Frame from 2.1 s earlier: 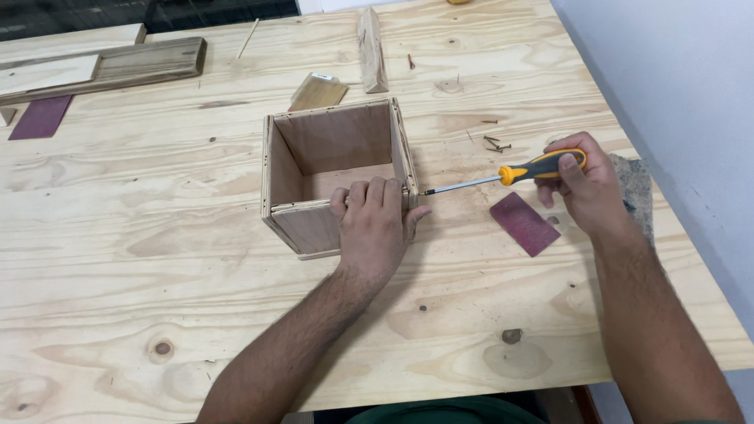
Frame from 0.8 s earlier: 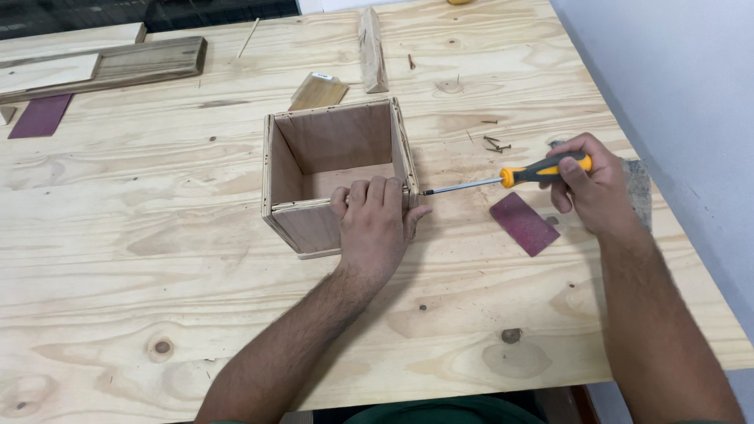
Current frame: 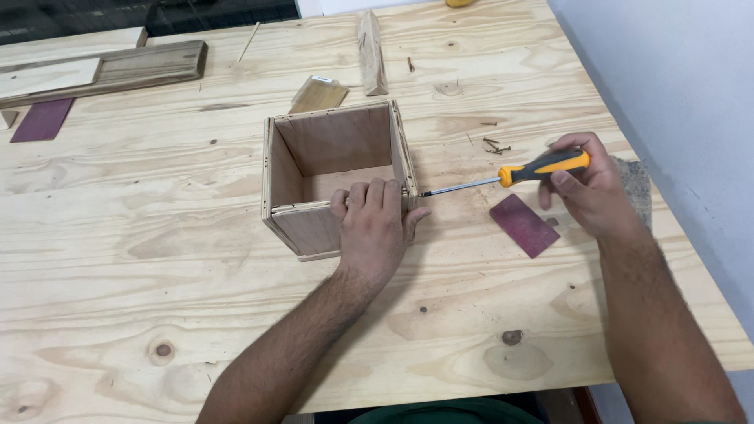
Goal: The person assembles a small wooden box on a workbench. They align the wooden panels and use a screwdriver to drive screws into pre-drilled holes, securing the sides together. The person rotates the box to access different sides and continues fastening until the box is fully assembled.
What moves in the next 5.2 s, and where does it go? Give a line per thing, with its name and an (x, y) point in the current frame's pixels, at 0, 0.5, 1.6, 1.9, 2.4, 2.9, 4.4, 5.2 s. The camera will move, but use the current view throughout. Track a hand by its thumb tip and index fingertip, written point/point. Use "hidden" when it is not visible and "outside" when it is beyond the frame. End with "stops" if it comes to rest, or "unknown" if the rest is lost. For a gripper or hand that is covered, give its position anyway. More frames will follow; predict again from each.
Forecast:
right hand: (555, 174)/(556, 152) (557, 165)/(547, 160) (553, 178)/(554, 155) (547, 177)/(550, 151) (550, 169)/(548, 161) (554, 157)/(543, 179) (559, 169)/(550, 157) (554, 173)/(545, 152)

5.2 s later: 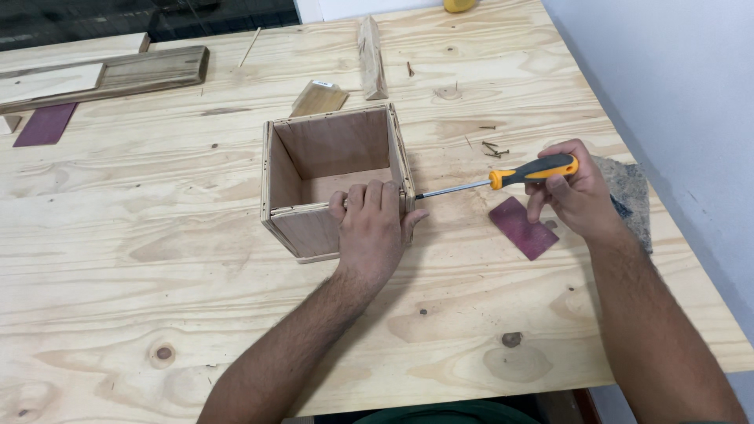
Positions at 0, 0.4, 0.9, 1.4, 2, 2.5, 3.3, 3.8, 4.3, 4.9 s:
wooden box: (336, 181) (337, 182) (337, 183) (337, 183) (337, 182) (337, 183) (320, 172) (370, 179) (419, 188) (407, 185)
small screw: hidden hidden hidden hidden hidden hidden hidden (494, 153) (486, 164) (380, 198)
left hand: (426, 217)/(390, 193) (427, 217)/(391, 194) (428, 207)/(391, 202) (429, 207)/(392, 204) (424, 205)/(391, 201) (418, 210)/(404, 171) (377, 219)/(344, 206) (333, 157)/(318, 167) (344, 148)/(341, 165) (331, 143)/(340, 127)
right hand: (552, 176)/(544, 155) (555, 159)/(540, 165) (552, 163)/(547, 177) (550, 164)/(551, 183) (609, 132)/(594, 149) (538, 167)/(563, 165) (510, 161)/(518, 158) (499, 160)/(498, 155) (491, 172)/(503, 154) (384, 199)/(381, 193)

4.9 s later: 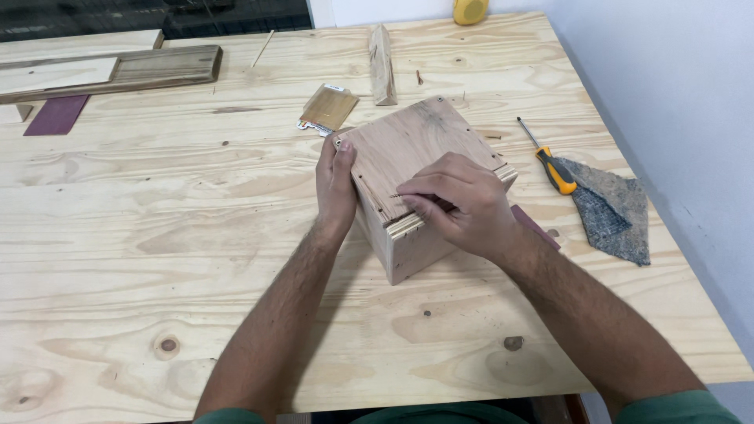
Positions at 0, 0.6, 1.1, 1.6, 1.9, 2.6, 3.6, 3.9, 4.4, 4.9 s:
wooden box: (418, 186) (402, 187) (403, 192) (403, 190) (403, 189) (403, 187) (404, 184) (404, 184) (404, 185) (392, 173)
small screw: (397, 196) (416, 172) (473, 226) (469, 231) (472, 227) (476, 219) (475, 212) (472, 202) (467, 185) (462, 169)
left hand: (347, 142)/(355, 128) (360, 202)/(330, 144) (399, 241)/(328, 173) (396, 239)/(327, 172) (395, 234)/(326, 170) (399, 232)/(328, 173) (397, 230)/(330, 171) (398, 231)/(330, 173) (398, 231)/(329, 173) (370, 210)/(318, 143)
right hand: (401, 196)/(398, 190) (423, 175)/(420, 168) (478, 229)/(484, 220) (472, 238)/(475, 230) (469, 228)/(483, 215) (474, 223)/(477, 210) (478, 215)/(476, 218) (485, 209)/(478, 237) (486, 207)/(478, 229) (537, 175)/(561, 157)

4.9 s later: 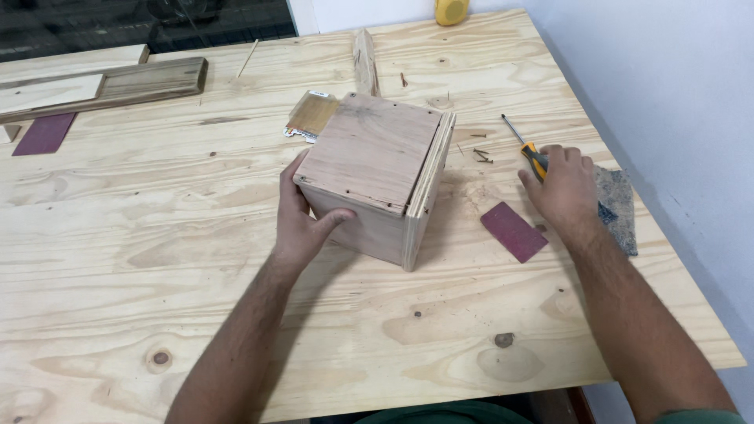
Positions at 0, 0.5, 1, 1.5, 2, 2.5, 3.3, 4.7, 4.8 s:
wooden box: (375, 177) (379, 168) (376, 167) (390, 154) stops
yellow and gray screwdriver: (530, 152) (529, 150) (541, 187) (558, 147) (547, 150) (548, 149) (541, 151) (548, 146) (548, 150)
small screw: (443, 170) (444, 170) (434, 181) (457, 163) stops
left hand: (354, 214)/(300, 150) (437, 249)/(388, 185) (437, 216)/(400, 175) (461, 185)/(424, 153) (456, 183)/(425, 152) (455, 181)/(425, 153) (456, 181)/(426, 153) (452, 184)/(426, 154) (450, 186)/(426, 157)
right hand: (521, 172)/(544, 152) (553, 161)/(564, 143) (604, 190)/(611, 178) (627, 122)/(625, 120) (610, 126)/(607, 128) (611, 129)/(606, 131) (603, 124)/(595, 135) (598, 140)/(611, 113) (604, 128)/(605, 132)

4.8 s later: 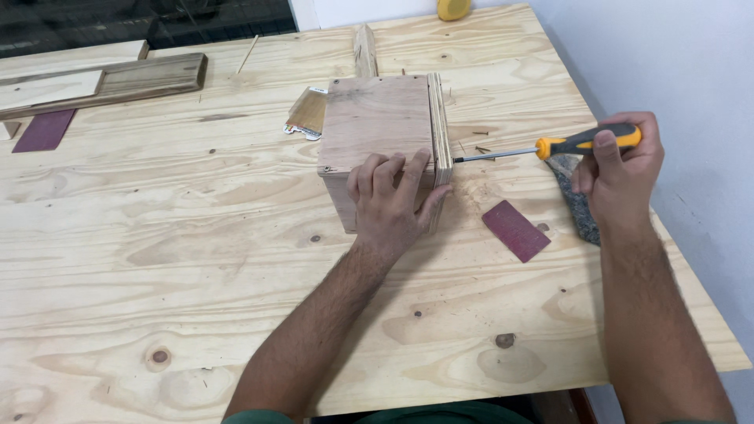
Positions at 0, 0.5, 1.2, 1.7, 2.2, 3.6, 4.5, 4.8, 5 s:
wooden box: (384, 153) (369, 162) (375, 153) stops
yellow and gray screwdriver: (548, 147) (523, 165) (536, 150) stops
small screw: (454, 160) (429, 178) (443, 159) stops
left hand: (448, 184)/(423, 154) (370, 191)/(312, 145) (386, 184)/(325, 151) stops
right hand: (605, 124)/(606, 129) (572, 163)/(580, 142) (591, 145)/(596, 131) (589, 133)/(577, 139) (584, 143)/(587, 134) (584, 136)/(576, 148) (590, 140)/(581, 141) (584, 144)/(584, 131) (589, 137)/(581, 146)

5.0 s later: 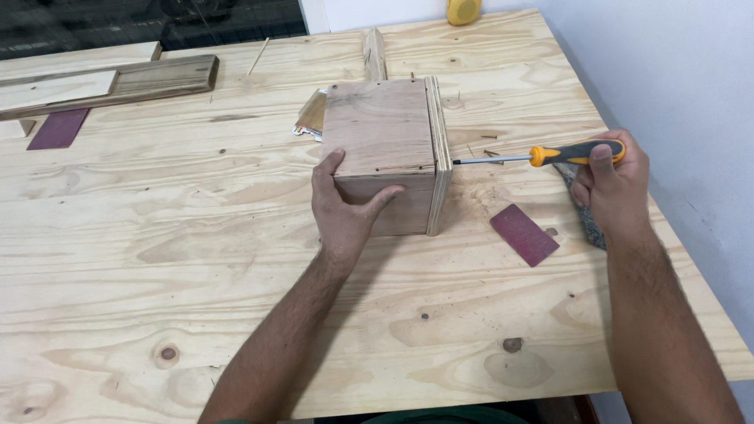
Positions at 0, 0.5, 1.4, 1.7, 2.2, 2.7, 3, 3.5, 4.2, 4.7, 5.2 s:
wooden box: (386, 157) (386, 157) (388, 156) (386, 156) (367, 166) (363, 173) (363, 172) (363, 173) (367, 176) stops
yellow and gray screwdriver: (541, 155) (536, 157) (550, 156) (570, 140) (543, 165) (537, 179) stops
small screw: hidden hidden (495, 162) (495, 162) (495, 162) (495, 162) (493, 162) (497, 165) (446, 130) (444, 131) (438, 136)
left hand: (396, 188)/(337, 153) (396, 188)/(336, 152) (398, 188)/(340, 150) (395, 188)/(339, 152) (321, 172)/(310, 157) (301, 168)/(301, 156) (301, 169)/(299, 154) (301, 168)/(298, 154) (331, 148)/(312, 125) (412, 147)/(361, 100) (424, 165)/(374, 112)
right hand: (603, 142)/(594, 151) (596, 141)/(590, 150) (598, 146)/(599, 149) (616, 140)/(629, 149) (547, 178)/(572, 177) (501, 167)/(501, 157) (497, 165)/(497, 160) (504, 167)/(501, 155) (452, 131)/(458, 122) (449, 134)/(457, 125) (445, 125)/(453, 119)

